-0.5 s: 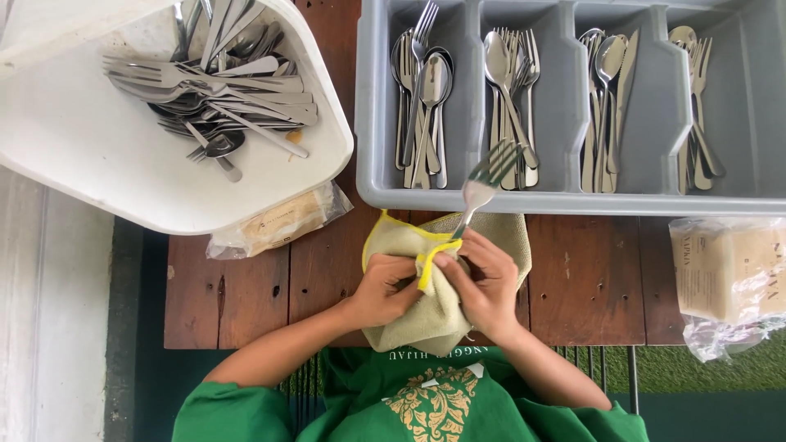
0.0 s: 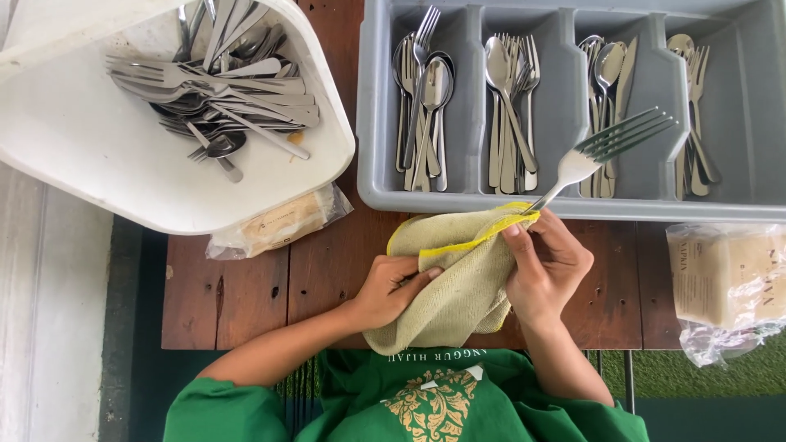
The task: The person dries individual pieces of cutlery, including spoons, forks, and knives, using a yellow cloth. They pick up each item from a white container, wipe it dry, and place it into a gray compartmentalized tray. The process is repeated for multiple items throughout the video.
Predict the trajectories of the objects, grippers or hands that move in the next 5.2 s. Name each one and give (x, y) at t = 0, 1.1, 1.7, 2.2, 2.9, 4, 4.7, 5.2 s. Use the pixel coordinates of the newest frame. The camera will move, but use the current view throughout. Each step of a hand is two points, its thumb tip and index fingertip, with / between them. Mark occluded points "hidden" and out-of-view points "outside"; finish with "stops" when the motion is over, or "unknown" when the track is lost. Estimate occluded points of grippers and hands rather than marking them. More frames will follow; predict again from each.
silver fork: (540, 204) (451, 218) (449, 221) (466, 219) (461, 224) hidden (427, 248) (456, 243)
yellow cloth with bright trim: (452, 280) (434, 292) (432, 291) (441, 291) (440, 291) (436, 292) (430, 289) (436, 298)
left hand: (433, 268)/(427, 288) (432, 284)/(436, 282) (432, 280)/(432, 282) (439, 288)/(431, 303) (440, 287)/(432, 304) (442, 291)/(426, 314) (429, 282)/(432, 288) (434, 281)/(439, 293)
right hand: (511, 219)/(504, 223) (427, 257)/(427, 253) (427, 255)/(428, 254) (452, 232)/(448, 235) (450, 230)/(444, 235) (458, 245)/(465, 243) (435, 245)/(432, 247) (440, 265)/(440, 264)

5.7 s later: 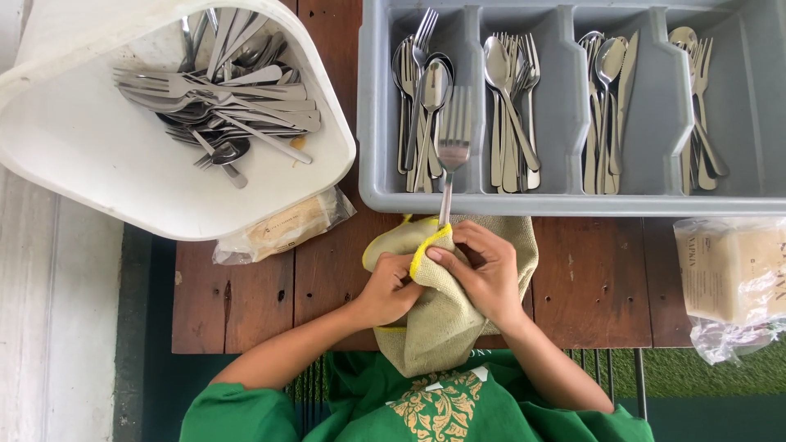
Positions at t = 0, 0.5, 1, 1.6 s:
silver fork: (446, 206) (465, 216) (461, 218) (487, 211)
yellow cloth with bright trim: (442, 296) (442, 296) (442, 298) (467, 294)
left hand: (433, 273)/(421, 295) (446, 290)/(435, 309) (452, 305)/(451, 309) (478, 292)/(478, 290)
right hand: (428, 248)/(434, 254) (452, 231)/(447, 236) (453, 265)/(447, 264) (505, 262)/(506, 272)

